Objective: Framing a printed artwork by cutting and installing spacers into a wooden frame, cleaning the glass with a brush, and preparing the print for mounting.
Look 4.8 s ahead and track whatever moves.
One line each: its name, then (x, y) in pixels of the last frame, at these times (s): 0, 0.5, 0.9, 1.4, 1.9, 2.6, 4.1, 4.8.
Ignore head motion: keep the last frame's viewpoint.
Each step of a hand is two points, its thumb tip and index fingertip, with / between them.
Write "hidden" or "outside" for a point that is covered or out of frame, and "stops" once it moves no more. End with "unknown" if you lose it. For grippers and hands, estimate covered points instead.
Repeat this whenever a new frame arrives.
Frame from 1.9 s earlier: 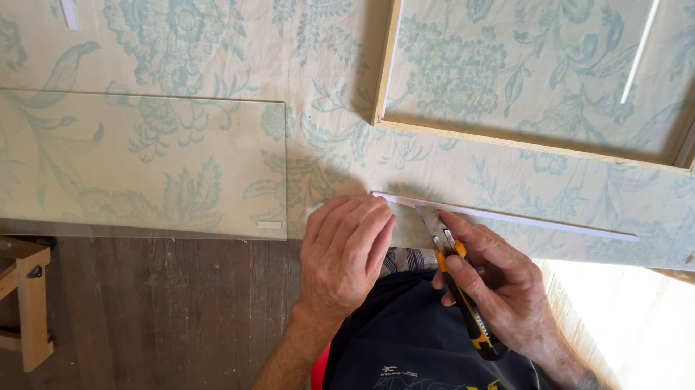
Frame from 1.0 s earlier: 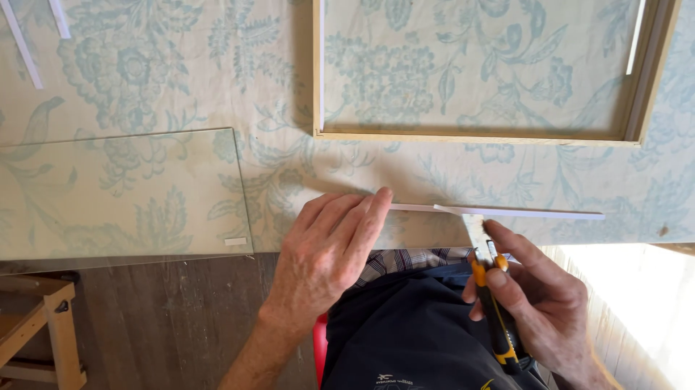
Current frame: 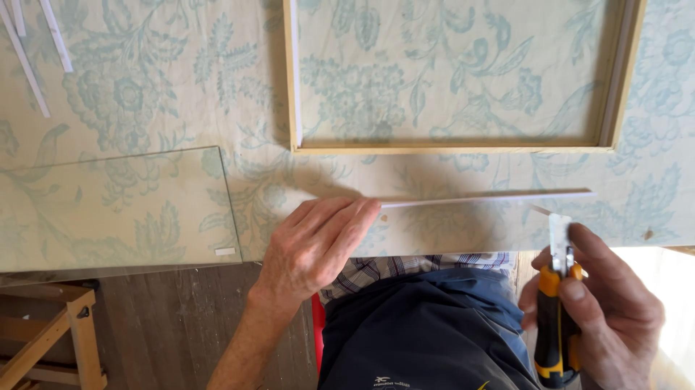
yellow and black utility knife: (557, 305) (621, 306) (495, 302) (427, 296) (401, 287) (389, 282) stops
long white spacer strip: (472, 199) (524, 161) (459, 208) (433, 213) (431, 211) stops
small piece of double-sided tape: (541, 210) (615, 211) (447, 228) (374, 227) (348, 221) (328, 218) stops
left hand: (359, 205)/(375, 201) (380, 157)/(400, 148) (354, 224)/(359, 223) (312, 230)/(304, 209) (316, 236)/(314, 238) (311, 235)/(315, 230) (314, 232)/(320, 221) (315, 236)/(322, 216)
right hand: (570, 287)/(580, 229) (643, 292)/(659, 231) (499, 290)/(493, 238) (422, 282)/(414, 236) (392, 274)/(385, 231) (380, 269)/(373, 229) stops

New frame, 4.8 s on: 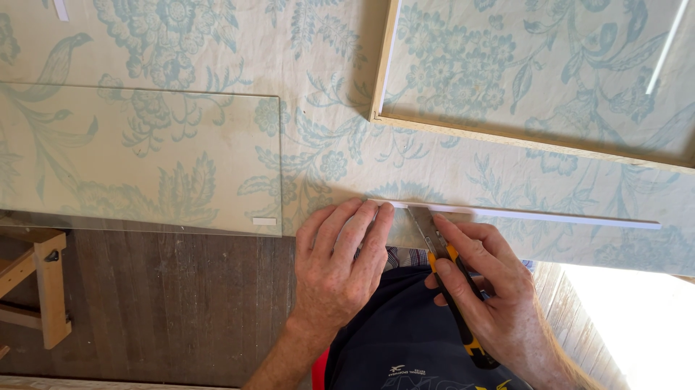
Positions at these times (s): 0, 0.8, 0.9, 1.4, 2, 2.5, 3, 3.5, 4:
yellow and black utility knife: (450, 285) (480, 294) (479, 297) (349, 300) (328, 298) (326, 297) (327, 295) (324, 296) (316, 295)
left hand: (379, 227)/(388, 205) (387, 226)/(397, 206) (383, 228)/(389, 211) (276, 265)/(271, 252) (281, 252)/(275, 236) (277, 251)/(273, 236) (278, 249)/(267, 237) (268, 246)/(264, 228) (277, 252)/(259, 239)
right hand: (440, 267)/(437, 220) (470, 271)/(469, 223) (470, 275)/(467, 226) (333, 290)/(311, 245) (311, 281)/(294, 230) (309, 280)/(291, 229) (312, 280)/(294, 230) (308, 281)/(290, 232) (304, 288)/(283, 243)

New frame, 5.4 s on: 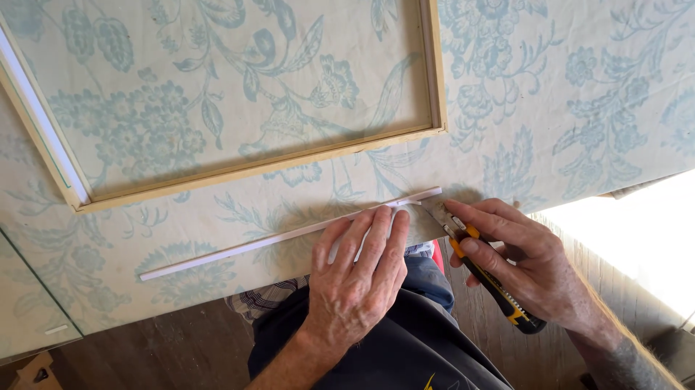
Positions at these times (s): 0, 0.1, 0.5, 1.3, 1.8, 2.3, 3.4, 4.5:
yellow and black utility knife: (482, 263) (482, 263) (483, 264) (487, 267) (499, 266) (509, 286) (115, 373) outside
small piece of double-sided tape: (57, 329) (57, 329) (57, 329) (57, 329) (57, 329) (57, 329) (57, 329) (54, 349)
left hand: (399, 239)/(402, 215) (400, 242)/(403, 213) (400, 243)/(405, 209) (402, 237)/(404, 200) (405, 237)/(417, 195) (421, 240)/(398, 203) (68, 348)/(50, 341) (60, 379)/(48, 366)
right hand: (467, 249)/(447, 206) (467, 248)/(448, 206) (467, 246)/(446, 204) (468, 242)/(448, 199) (483, 241)/(464, 197) (493, 259)/(479, 210) (101, 355)/(74, 319) (97, 385)/(55, 351)

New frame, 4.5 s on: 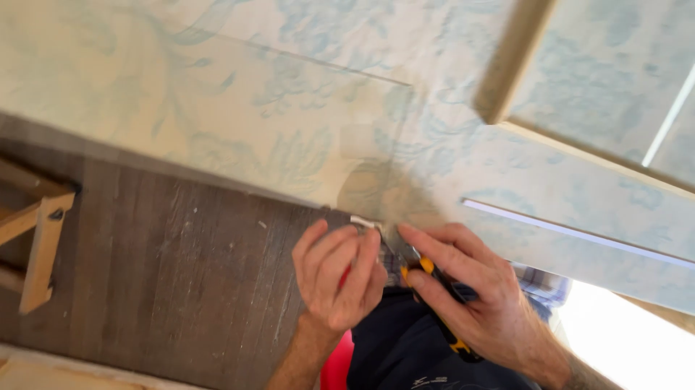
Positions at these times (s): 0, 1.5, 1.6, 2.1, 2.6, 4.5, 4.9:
yellow and black utility knife: (434, 295) (639, 326) (639, 327) (638, 324) (639, 323) outside outside
long white spacer strip: (595, 238) (595, 238) (595, 238) (595, 238) (595, 238) (612, 240) (620, 240)
small piece of double-sided tape: (364, 222) (593, 247) (592, 246) (596, 243) (596, 243) hidden hidden
left hand: (372, 251)/(378, 235) (604, 281)/(609, 259) (601, 280)/(608, 258) (601, 277)/(604, 251) (601, 276)/(607, 248) (620, 286)/(610, 245) (612, 269)/(608, 249)
right hand: (414, 275)/(405, 227) (625, 307)/(636, 259) (625, 307)/(635, 260) (624, 305)/(630, 257) (622, 303)/(631, 255) outside outside

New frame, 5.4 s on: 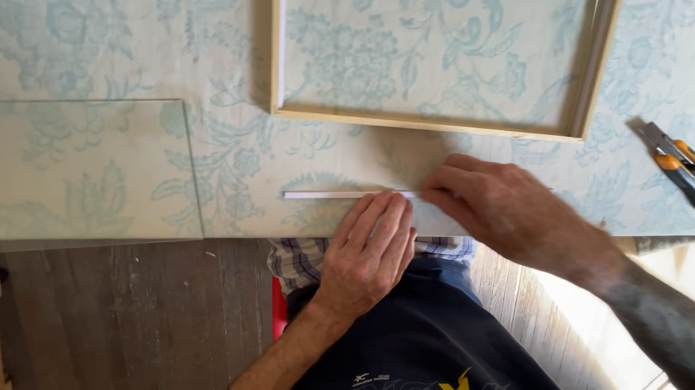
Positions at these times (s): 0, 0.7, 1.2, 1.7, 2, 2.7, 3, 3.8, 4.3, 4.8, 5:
long white spacer strip: (416, 194) (402, 196) (403, 196) (419, 194) (426, 193) (437, 196) (442, 197) (549, 256) (561, 271) (553, 267) (555, 267)
left hand: (416, 229)/(412, 204) (403, 237)/(397, 234) (403, 238)/(399, 237) (415, 242)/(400, 245) (441, 234)/(420, 195) (490, 198)/(515, 189) (476, 199)/(499, 185) (538, 270)/(553, 235) (532, 285)/(558, 256) (520, 282)/(545, 256) (517, 280)/(543, 256)
right hand: (427, 199)/(431, 199) (311, 203)/(331, 203) (301, 205)/(319, 207) (317, 197)/(342, 208) (558, 188)/(547, 193) (545, 192)/(540, 203) (573, 192)/(563, 198) (587, 234)/(614, 219) (584, 269)/(587, 248) (569, 265)/(581, 244) (587, 268)/(582, 246)

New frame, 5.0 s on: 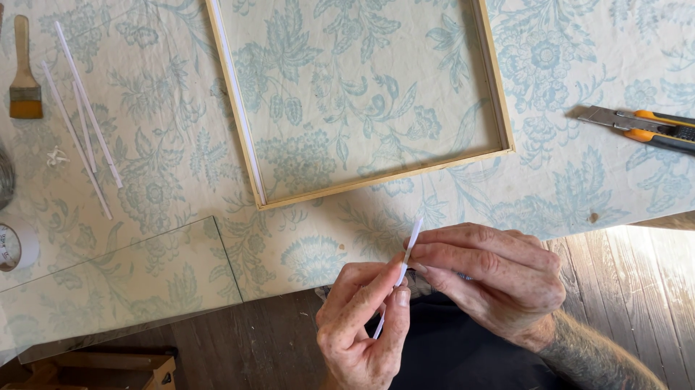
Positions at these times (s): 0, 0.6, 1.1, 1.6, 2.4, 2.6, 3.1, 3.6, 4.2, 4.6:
long white spacer strip: (401, 274) (402, 275) (403, 275) (403, 273) (212, 375) (197, 383) (163, 357) (231, 289) (278, 303) (280, 289)
left hand: (401, 289)/(400, 266) (403, 291)/(401, 266) (403, 292)/(402, 266) (397, 295)/(398, 266) (199, 361)/(183, 340) (193, 379)/(174, 354) (131, 330)/(126, 301) (212, 282)/(206, 247) (298, 308)/(277, 301) (304, 306)/(284, 294)
right hand: (418, 270)/(418, 253) (423, 275)/(421, 254) (425, 276)/(421, 255) (423, 277)/(421, 253) (79, 169)/(84, 175) (61, 141)/(63, 144) (68, 193)/(69, 205) (268, 333)/(269, 311) (293, 326)/(290, 319) (299, 315)/(291, 310)

